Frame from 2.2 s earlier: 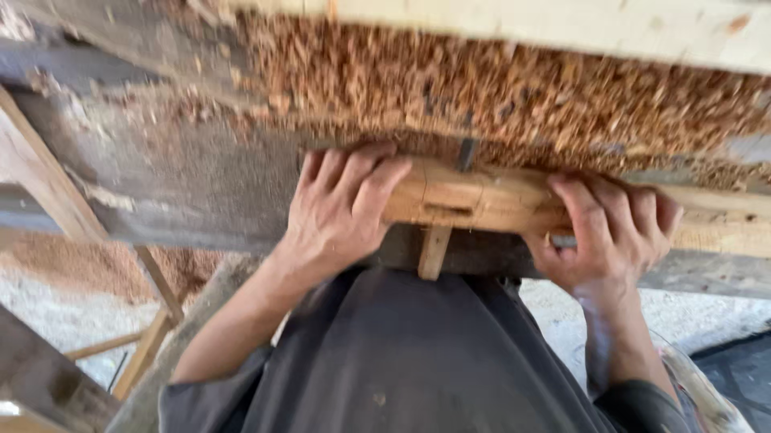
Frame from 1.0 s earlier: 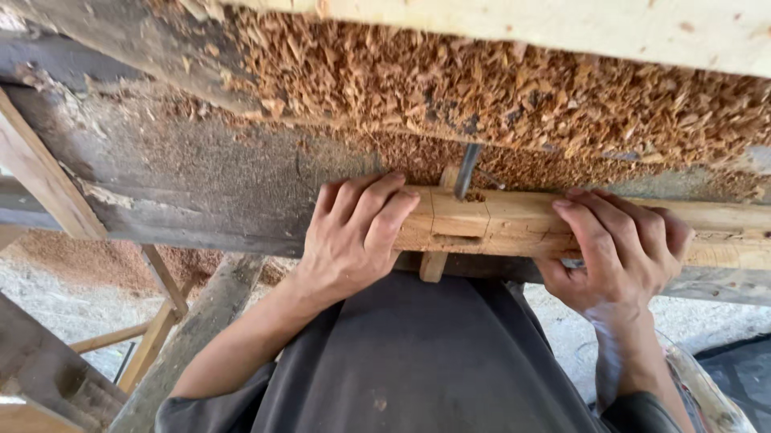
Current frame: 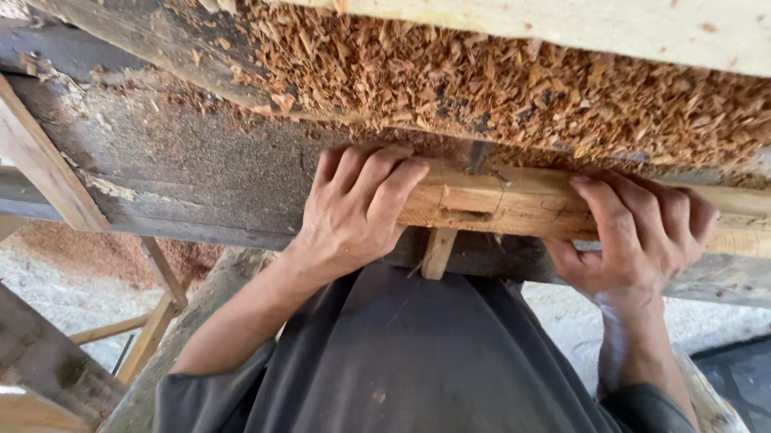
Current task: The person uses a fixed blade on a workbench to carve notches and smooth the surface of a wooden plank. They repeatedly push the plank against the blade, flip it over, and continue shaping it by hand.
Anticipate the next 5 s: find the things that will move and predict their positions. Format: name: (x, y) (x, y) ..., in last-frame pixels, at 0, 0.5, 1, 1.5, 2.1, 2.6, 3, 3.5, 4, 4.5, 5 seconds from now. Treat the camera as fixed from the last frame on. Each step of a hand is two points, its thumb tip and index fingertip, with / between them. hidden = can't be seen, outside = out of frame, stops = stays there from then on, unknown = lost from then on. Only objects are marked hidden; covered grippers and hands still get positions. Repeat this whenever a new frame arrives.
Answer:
wooden plank with cut slots: (564, 207) (563, 213) (557, 214) (560, 216) (561, 210) (571, 211) (565, 237) (568, 220) (570, 220) (566, 215) (581, 217)
left hand: (399, 183)/(417, 160) (392, 205)/(406, 180) (389, 193)/(395, 177) (385, 201)/(405, 185) (385, 192)/(408, 173) (387, 195)/(403, 175) (402, 220)/(423, 196) (396, 211)/(415, 192) (397, 208)/(418, 189) (394, 203)/(413, 185) (399, 215)/(411, 201)
right hand: (560, 209)/(587, 185) (579, 222)/(579, 201) (560, 216)/(582, 191) (565, 221)/(584, 195) (573, 217)/(586, 189) (579, 211)/(604, 186) (570, 231)/(588, 205) (581, 227)/(596, 201) (579, 225)/(594, 200) (577, 230)/(602, 199) (588, 234)/(605, 206)

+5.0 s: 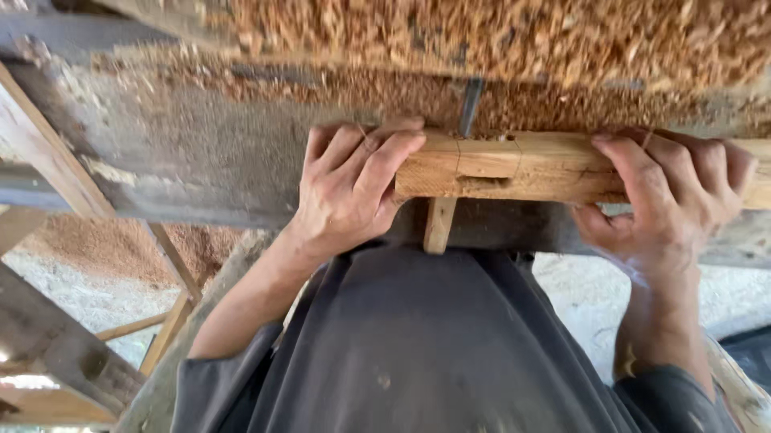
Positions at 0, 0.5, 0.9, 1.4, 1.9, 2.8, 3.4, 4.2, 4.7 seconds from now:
wooden plank with cut slots: (576, 168) (563, 153) (564, 152) (553, 165) (560, 164) (573, 147) (566, 186) (531, 269) (247, 185)
left hand: (390, 179)/(399, 159) (384, 143)/(408, 105) (389, 151)/(409, 111) (349, 181)/(355, 157) (358, 143)/(368, 120) (395, 149)/(401, 116) (371, 194)/(362, 163) (376, 290)/(346, 275) (308, 297)/(250, 286)
right hand: (587, 192)/(604, 161) (573, 151)/(597, 120) (580, 164)/(604, 128) (548, 177)/(559, 151) (549, 181)/(590, 136) (573, 173)/(603, 133) (523, 190)/(553, 156) (586, 151)/(600, 94) (445, 153)/(399, 117)

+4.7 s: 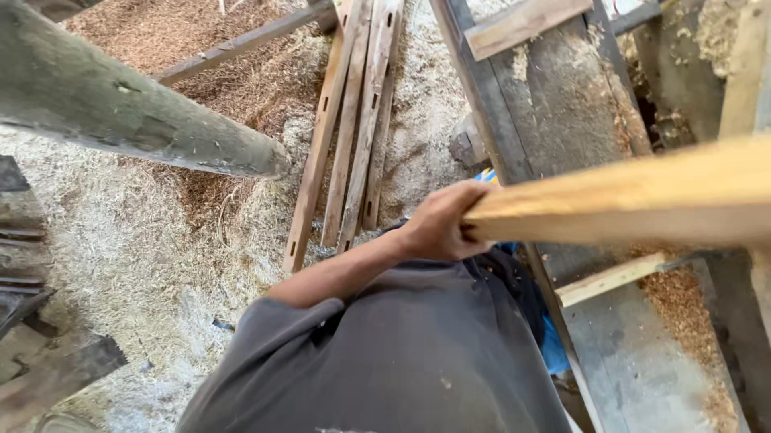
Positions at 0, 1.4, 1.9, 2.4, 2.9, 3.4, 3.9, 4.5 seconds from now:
wooden plank with pencil marks: hidden outside (228, 66) (278, 98) (335, 189) (628, 274) (582, 247) (562, 222)
left hand: (492, 248)/(494, 203) outside (439, 176)/(443, 145) (428, 240)/(391, 171) (240, 140)/(260, 106) (542, 133)/(600, 117) (546, 166)/(620, 105) (530, 193)/(606, 141)
right hand: (670, 299)/(706, 268) (700, 396)/(737, 369) (496, 227)/(497, 197) (493, 249)/(500, 208) (624, 398)/(672, 345) outside outside outside

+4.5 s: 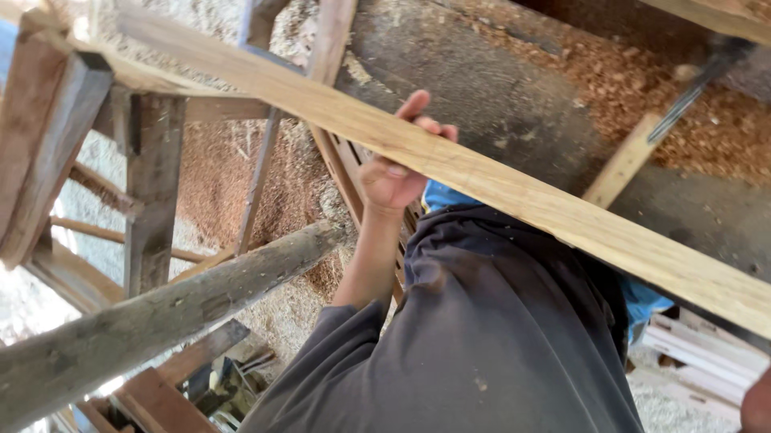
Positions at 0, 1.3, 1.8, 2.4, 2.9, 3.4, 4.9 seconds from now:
wooden plank with pencil marks: (464, 172) (663, 236) (651, 223) (682, 191) (687, 191) (678, 187) (703, 202)
left hand: (400, 175)/(421, 98) (538, 247)/(536, 190) (500, 157)/(499, 128) (539, 170)/(562, 125) (543, 179)/(565, 126) (558, 143)/(569, 115) (572, 152)/(603, 105)
right hand: (710, 336)/(754, 313) (764, 293)/outside (723, 315)/outside (681, 317)/(748, 280) (626, 201)/(684, 170) (654, 212)/(680, 191) (662, 206)/(695, 176)

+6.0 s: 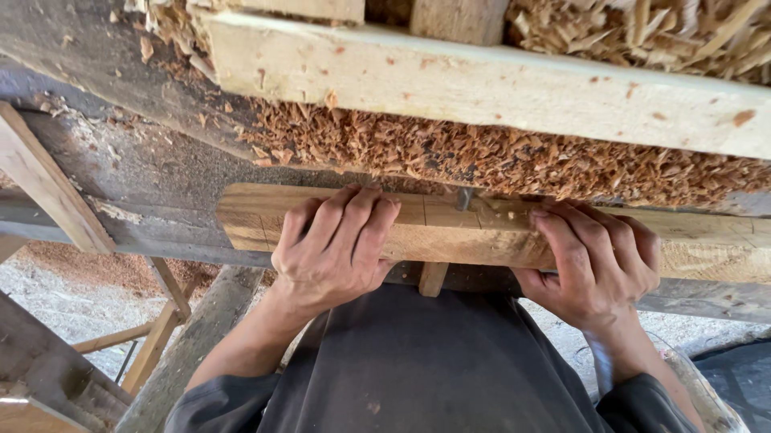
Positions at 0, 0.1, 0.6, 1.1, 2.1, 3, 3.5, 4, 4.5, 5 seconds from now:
wooden plank with pencil marks: (524, 233) (527, 233) (526, 248) (523, 240) (525, 242) (517, 251) (518, 251) (523, 248) (524, 240) (524, 255)
left hand: (377, 230)/(383, 194) (376, 229)/(382, 193) (383, 253)/(389, 212) (385, 236)/(389, 201) (384, 237)/(393, 203) (382, 246)/(384, 216) (378, 245)/(391, 216) (388, 242)/(397, 212) (402, 236)/(408, 198) (395, 248)/(404, 220)
right hand: (519, 238)/(541, 213) (522, 238)/(544, 214) (524, 252)/(540, 227) (517, 247)/(545, 219) (523, 251)/(550, 225) (526, 258)/(545, 234) (523, 256)/(546, 235) (534, 255)/(555, 234) (532, 238)/(551, 213) (544, 258)/(555, 236)

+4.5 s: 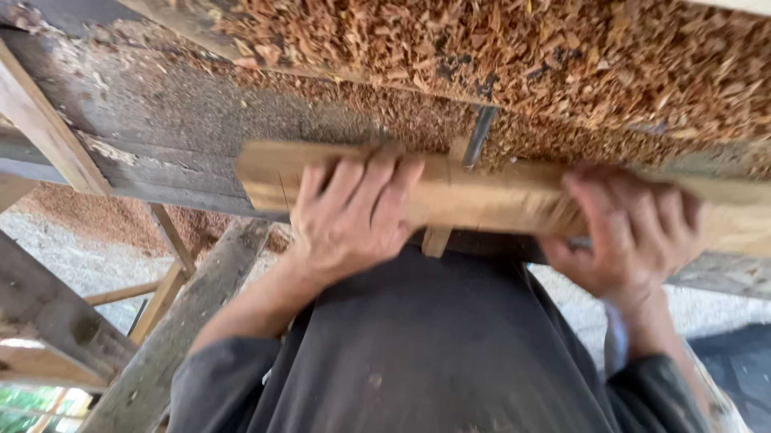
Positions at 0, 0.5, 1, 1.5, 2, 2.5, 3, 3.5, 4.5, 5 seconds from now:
wooden plank with pencil marks: (542, 201) (542, 220) (542, 218) (545, 212) (544, 239) (554, 196) (546, 219) (536, 209) (570, 196) (552, 221)
left hand: (412, 196)/(419, 152) (404, 212)/(415, 181) (407, 209)/(416, 180) (408, 198)/(418, 169) (410, 211)/(419, 163) (417, 216)/(425, 168) (409, 204)/(410, 168) (397, 194)/(388, 158) (429, 197)/(440, 152) (409, 216)/(393, 169)
right hand: (550, 204)/(572, 176) (563, 229)/(575, 204) (560, 230)/(581, 204) (559, 231)/(589, 202) (552, 217)/(562, 191) (565, 212)/(590, 185) (552, 211)/(575, 187) (541, 206)/(557, 181) (581, 214)/(604, 184) (539, 221)/(568, 195)

